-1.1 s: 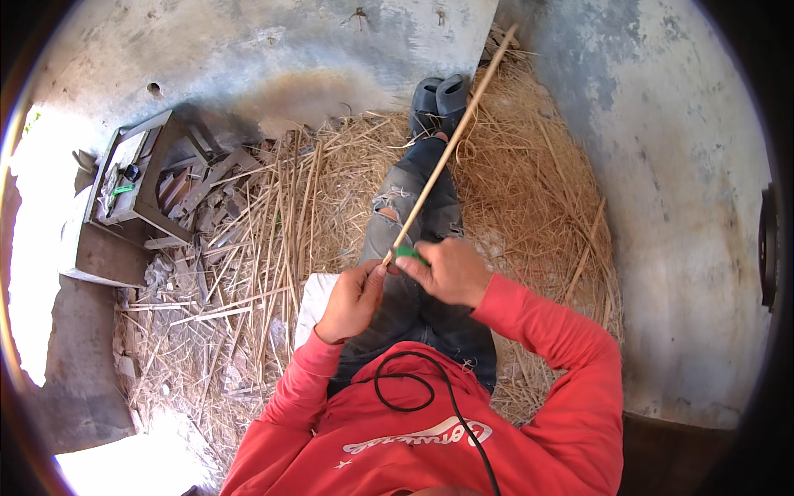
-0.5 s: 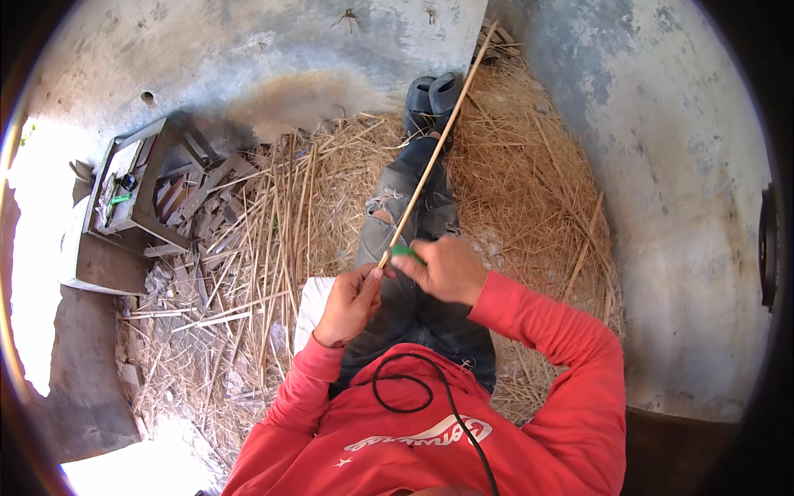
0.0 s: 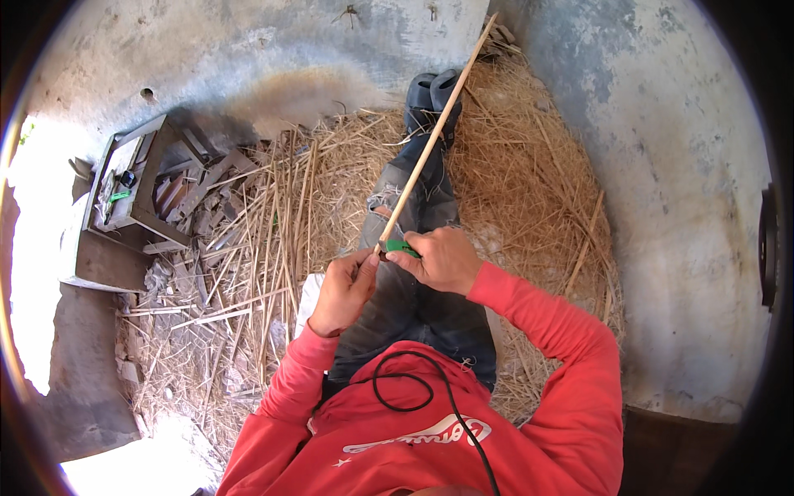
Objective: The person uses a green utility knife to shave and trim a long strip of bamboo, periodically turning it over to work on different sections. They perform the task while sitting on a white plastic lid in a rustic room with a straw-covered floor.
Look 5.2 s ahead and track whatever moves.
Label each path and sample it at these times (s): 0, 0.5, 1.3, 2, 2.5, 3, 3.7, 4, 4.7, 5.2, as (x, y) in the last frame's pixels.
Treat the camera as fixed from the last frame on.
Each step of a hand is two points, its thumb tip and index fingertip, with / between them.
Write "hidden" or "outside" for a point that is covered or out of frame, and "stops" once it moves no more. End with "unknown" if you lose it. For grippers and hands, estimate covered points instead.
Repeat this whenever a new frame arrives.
green utility knife: (399, 247) (487, 134) (388, 220) (491, 115) (481, 129) (476, 125) (427, 163) (434, 135) (425, 128) (418, 123)
thin bamboo strip: (435, 134) (397, 128) (408, 121) (422, 159) (438, 159) (441, 137) (417, 145) (401, 142) (189, 380) hidden
left hand: (375, 259)/(386, 266) (339, 261)/(360, 265) (361, 246)/(373, 246) (335, 295)/(351, 297) (353, 298)/(350, 276) (377, 277)/(389, 256) (369, 269)/(372, 249) (338, 280)/(339, 262) (227, 414)/(219, 416) (232, 357)/(226, 353)
right hand: (391, 256)/(416, 252) (485, 139)/(497, 166) (382, 225)/(413, 225) (487, 117)/(499, 145) (451, 120)/(449, 136) (455, 109)/(443, 130) (407, 178)/(432, 193) (434, 143)/(447, 171) (453, 123)/(476, 152) (415, 126)/(436, 155)

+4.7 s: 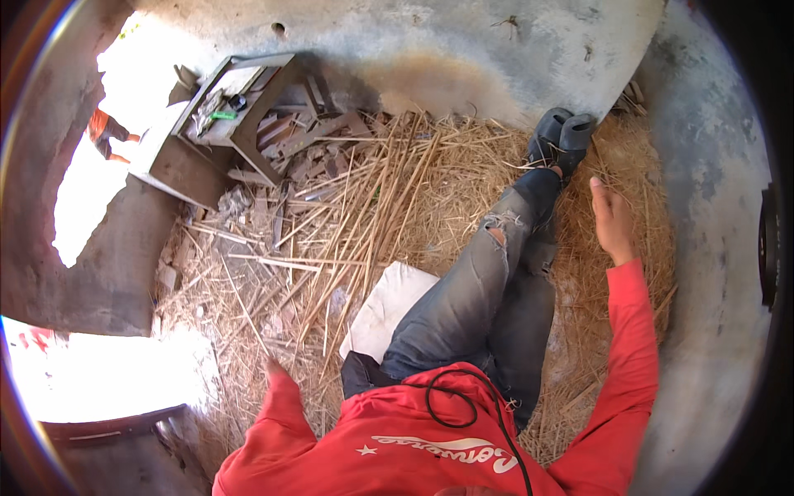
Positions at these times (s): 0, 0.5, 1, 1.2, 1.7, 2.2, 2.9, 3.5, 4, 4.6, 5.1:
green utility knife: (574, 174) (571, 167) (575, 212) (595, 213) (537, 259) (628, 182) (659, 197) (557, 225) (527, 255) (595, 235) (639, 220)
wider bamboo strip: hidden (271, 200) (564, 161) (605, 171) (595, 162) (573, 203) (535, 131) (585, 162) (597, 149) (589, 200) (566, 136)
left hand: (267, 351)/(258, 350) (301, 307)/(296, 301) (468, 271)/(473, 255) (494, 280)/(501, 265) (496, 270)/(499, 255) (447, 301)/(452, 288) (456, 260)/(461, 240) (492, 277)/(506, 257) (502, 267)/(513, 242) (461, 310)/(473, 288) (472, 265)/(483, 249)
right hand: (598, 178)/(607, 213) (569, 172)/(575, 204) (542, 217)/(542, 220) (565, 211)/(559, 217) (525, 264)/(546, 264) (625, 175)/(622, 190) (648, 187)/(637, 194) (539, 229)/(540, 234) (521, 262)/(537, 270) (640, 192)/(636, 206) (639, 225)/(638, 221)

